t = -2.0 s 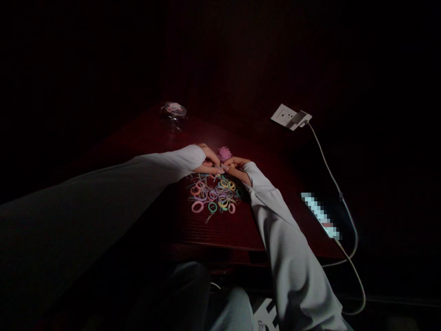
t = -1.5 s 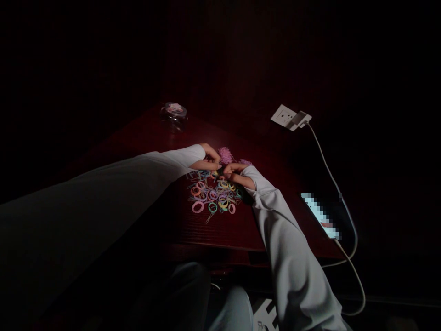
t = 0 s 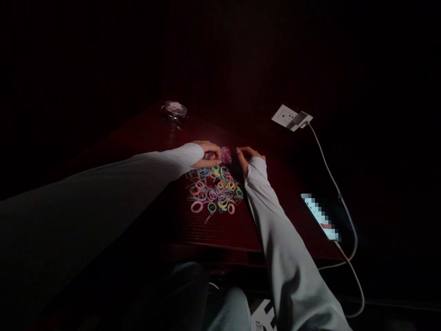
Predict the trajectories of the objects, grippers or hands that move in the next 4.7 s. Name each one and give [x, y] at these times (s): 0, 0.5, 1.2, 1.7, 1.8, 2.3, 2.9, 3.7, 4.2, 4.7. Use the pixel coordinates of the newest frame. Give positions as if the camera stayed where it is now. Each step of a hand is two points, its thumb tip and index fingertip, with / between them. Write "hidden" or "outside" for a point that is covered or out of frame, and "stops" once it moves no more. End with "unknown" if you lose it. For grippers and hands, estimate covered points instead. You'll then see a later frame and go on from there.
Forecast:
left hand: [219, 163]/[215, 163] [210, 144]/[202, 150] [223, 143]/[221, 158] [211, 185]/[223, 166] [211, 185]/[223, 165] [211, 170]/[223, 165] [214, 165]/[222, 166] [225, 162]/[212, 162] [224, 169]/[214, 174] [225, 165]/[215, 172]
right hand: [232, 145]/[234, 152] [231, 155]/[238, 169] [218, 161]/[220, 172] [219, 162]/[224, 174] [218, 164]/[222, 179] [212, 171]/[212, 184] [212, 185]/[210, 182] [214, 171]/[219, 170] [218, 167]/[224, 166] [230, 154]/[225, 170]

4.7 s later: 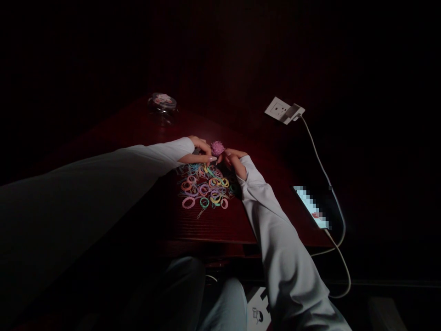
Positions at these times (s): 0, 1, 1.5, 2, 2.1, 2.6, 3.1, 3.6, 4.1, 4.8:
small purple rubber band: [217, 159] [217, 158] [225, 150] [240, 138] hidden hidden hidden hidden hidden hidden
small purple rubber band: hidden hidden hidden hidden hidden hidden hidden hidden [212, 172] [218, 158]
left hand: [216, 160]/[207, 168] [214, 161]/[208, 163] [212, 157]/[209, 158] [210, 160]/[213, 160] [209, 162]/[213, 161] [212, 164]/[212, 166] [207, 168]/[210, 166] [212, 161]/[212, 163] [215, 159]/[210, 162] [215, 159]/[205, 164]
right hand: [221, 148]/[217, 165] [212, 153]/[217, 164] [223, 143]/[222, 157] [245, 136]/[241, 145] [234, 140]/[233, 149] [230, 142]/[225, 161] [205, 170]/[211, 173] [202, 180]/[208, 179] [208, 173]/[212, 171] [215, 156]/[218, 163]

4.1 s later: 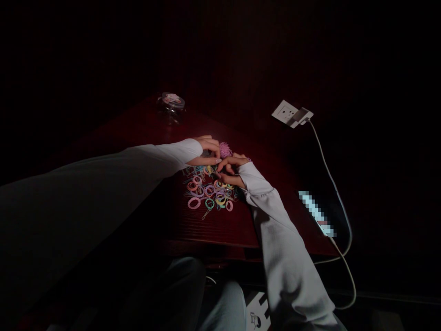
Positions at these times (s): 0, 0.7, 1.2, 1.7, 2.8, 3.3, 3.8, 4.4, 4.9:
small purple rubber band: [218, 174] [225, 161] [233, 151] hidden hidden hidden hidden hidden hidden
small purple rubber band: hidden hidden hidden hidden hidden hidden hidden [214, 182] [222, 167]
left hand: [222, 162]/[216, 164] [223, 161]/[211, 166] [221, 157]/[217, 161] [217, 162]/[216, 165] [222, 171]/[220, 165] [210, 175]/[214, 168] [212, 169]/[218, 166] [214, 166]/[219, 164] [219, 164]/[216, 169]
right hand: [214, 175]/[218, 173] [223, 159]/[224, 165] [230, 148]/[232, 156] [253, 151]/[254, 161] [223, 156]/[224, 173] [224, 159]/[226, 176] [215, 184]/[216, 179] [213, 184]/[214, 181] [216, 166]/[221, 167]

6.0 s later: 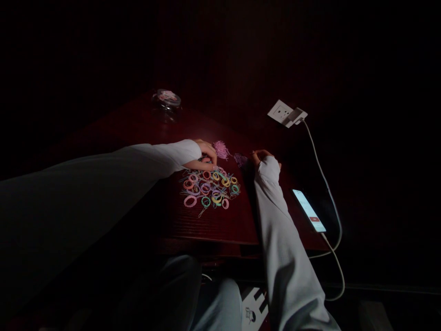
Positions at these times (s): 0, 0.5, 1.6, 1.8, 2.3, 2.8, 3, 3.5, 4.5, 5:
small purple rubber band: hidden hidden hidden hidden [211, 178] [219, 165] [220, 163] [221, 157] [228, 151] hidden
left hand: [216, 168]/[210, 172] [215, 164]/[207, 169] [214, 164]/[208, 170] [214, 164]/[208, 169] [215, 163]/[210, 169] [218, 170]/[212, 171] [217, 167]/[212, 170] [218, 162]/[215, 169] [214, 156]/[215, 155] [215, 170]/[218, 169]
right hand: [250, 150]/[251, 156] [214, 177]/[213, 174] [211, 180]/[209, 177] [211, 182]/[205, 177] [210, 181]/[210, 179] [215, 164]/[220, 162] [216, 161]/[221, 160] [223, 154]/[220, 156] [228, 143]/[230, 153] [235, 140]/[226, 162]

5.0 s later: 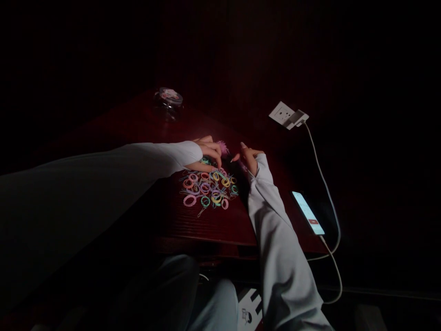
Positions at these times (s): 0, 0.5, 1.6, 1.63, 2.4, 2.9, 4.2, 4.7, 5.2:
small purple rubber band: hidden hidden hidden hidden hidden [227, 170] [249, 154] hidden hidden
left hand: [215, 169]/[217, 168] [210, 163]/[213, 168] [212, 164]/[212, 170] [212, 164]/[212, 170] [212, 166]/[211, 169] [212, 165]/[211, 171] [214, 169]/[214, 171] [212, 177]/[221, 182] [215, 172]/[214, 178]
right hand: [235, 139]/[227, 161] [220, 154]/[222, 167] [226, 161]/[231, 176] [226, 161]/[231, 177] [227, 186]/[226, 180] [224, 169]/[227, 171] [248, 149]/[250, 158] [227, 158]/[232, 176] [223, 178]/[227, 175]

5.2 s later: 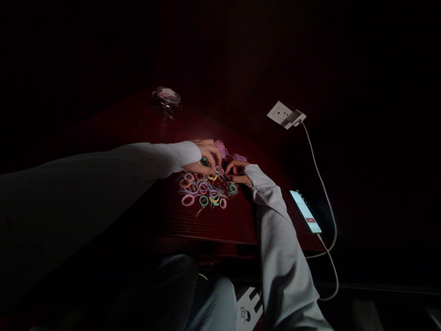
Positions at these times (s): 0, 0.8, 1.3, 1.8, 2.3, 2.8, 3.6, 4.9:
small purple rubber band: [227, 176] [246, 150] [244, 155] hidden hidden hidden hidden hidden
right hand: [222, 178]/[226, 174] [244, 145]/[246, 152] [245, 153]/[246, 154] [237, 154]/[232, 151] [239, 157]/[233, 154] [239, 155]/[234, 153] [240, 156]/[233, 154] [230, 153]/[228, 149]

